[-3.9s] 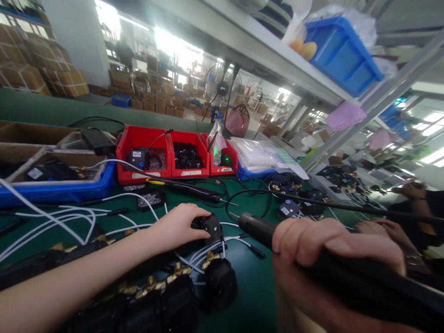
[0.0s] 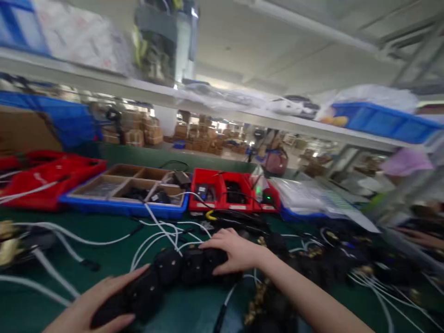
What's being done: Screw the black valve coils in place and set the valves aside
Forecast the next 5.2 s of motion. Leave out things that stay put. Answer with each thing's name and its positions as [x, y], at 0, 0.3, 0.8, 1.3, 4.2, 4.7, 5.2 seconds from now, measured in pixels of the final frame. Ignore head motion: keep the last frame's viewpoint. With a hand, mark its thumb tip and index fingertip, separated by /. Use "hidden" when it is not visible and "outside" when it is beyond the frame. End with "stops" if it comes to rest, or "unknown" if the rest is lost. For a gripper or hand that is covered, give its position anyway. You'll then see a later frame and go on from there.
bunch of black valves with white cables: [170, 270] [209, 265] [208, 275] [220, 282] [230, 273] [249, 288] [268, 289]
bunch of black valves with brass fittings: [274, 301] [274, 301] [274, 301] hidden [297, 299] [308, 328] outside
right hand: [216, 277]/[201, 249] [238, 271]/[228, 245] [248, 279]/[230, 250] [257, 265]/[246, 251] outside/[240, 291] outside/[272, 318] outside/[299, 313]

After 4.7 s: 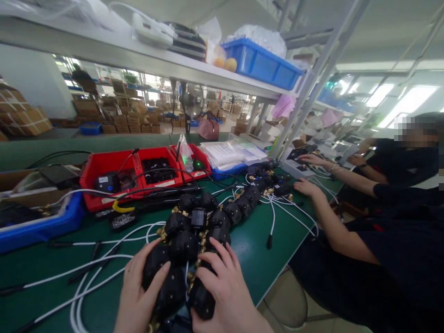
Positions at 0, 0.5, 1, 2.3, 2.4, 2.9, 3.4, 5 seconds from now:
bunch of black valves with white cables: [170, 268] [189, 257] [191, 261] [203, 240] [203, 236] [204, 233] [201, 228] [202, 236]
bunch of black valves with brass fittings: [207, 277] [222, 275] [224, 285] [259, 262] [257, 259] [260, 260] [265, 245] [255, 250]
left hand: [164, 263]/[157, 246] [185, 247]/[177, 235] [187, 248]/[178, 236] [218, 243]/[211, 221] [227, 237]/[230, 214] [237, 227]/[254, 221] [245, 226]/[250, 220] [256, 298]/[263, 287]
right hand: [192, 312]/[190, 281] [212, 295]/[213, 262] [218, 319]/[205, 308] [255, 276]/[264, 244] [249, 273]/[262, 244] [254, 280]/[267, 248] [261, 264]/[276, 231] [267, 231]/[270, 219]

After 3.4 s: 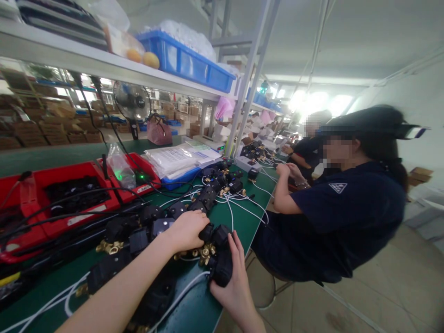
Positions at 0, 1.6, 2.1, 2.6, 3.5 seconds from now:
bunch of black valves with white cables: [146, 261] [127, 285] [144, 279] [148, 237] [148, 237]
bunch of black valves with brass fittings: [221, 254] [203, 267] [196, 262] stops
left hand: [200, 240]/[205, 232] outside/[208, 319] unknown
right hand: [221, 275]/[229, 236] [219, 241]/[221, 226] [128, 278]/[119, 262] outside unknown

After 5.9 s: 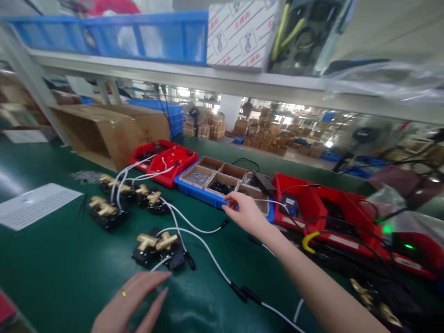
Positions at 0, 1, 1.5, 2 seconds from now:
black valve with brass tee and white cable: [146, 250] [171, 300] [187, 320] outside
black valve with brass tee and white cable: [169, 248] [199, 311] [221, 327] outside
left hand: [161, 296]/[167, 277] [162, 320]/[174, 266] unknown
right hand: [222, 207]/[222, 203] outside/[200, 287] outside/[263, 327] [327, 301]/[321, 290]

